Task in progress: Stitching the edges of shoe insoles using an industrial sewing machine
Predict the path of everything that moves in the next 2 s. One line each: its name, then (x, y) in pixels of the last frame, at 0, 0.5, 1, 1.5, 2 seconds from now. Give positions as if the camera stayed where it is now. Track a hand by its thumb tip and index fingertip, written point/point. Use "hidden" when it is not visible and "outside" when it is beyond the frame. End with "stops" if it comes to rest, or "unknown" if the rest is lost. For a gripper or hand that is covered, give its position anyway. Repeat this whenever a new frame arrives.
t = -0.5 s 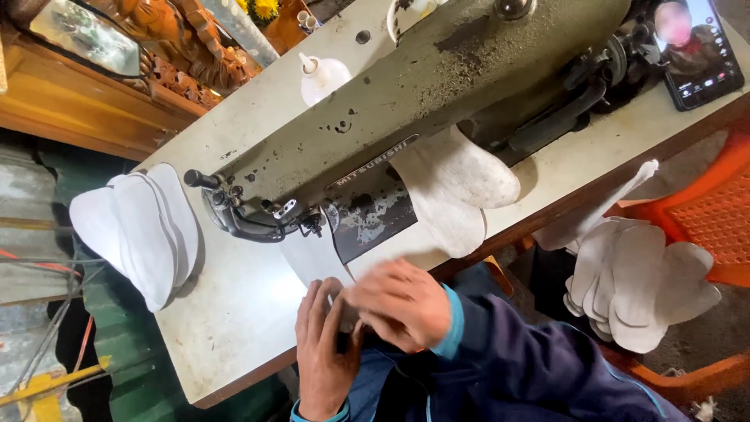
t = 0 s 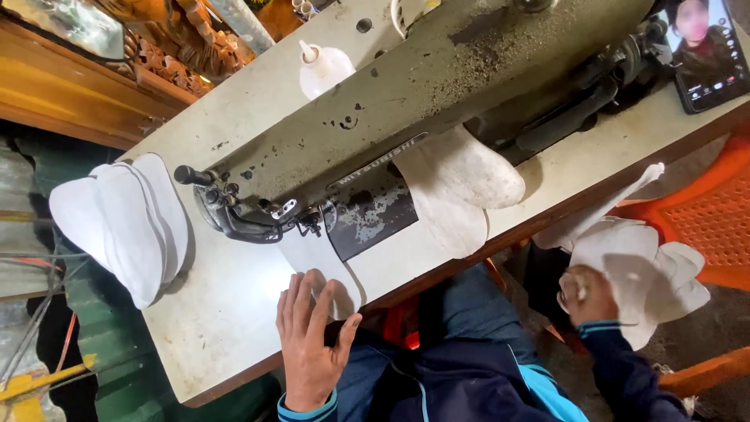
white fabric insole: (320, 265) (319, 262) (317, 255) (317, 250) (314, 245)
white fabric insole: (630, 270) (629, 262) (630, 260) (629, 264) (657, 275)
left hand: (359, 318)/(332, 283) (353, 314)/(325, 280) (338, 303)/(315, 270) (328, 292)/(306, 258) (312, 277)/(293, 247)
right hand: (569, 279)/(568, 271) (591, 281)/(618, 274) (605, 289)/(641, 284) (604, 289)/(645, 287) (651, 293)/(659, 288)

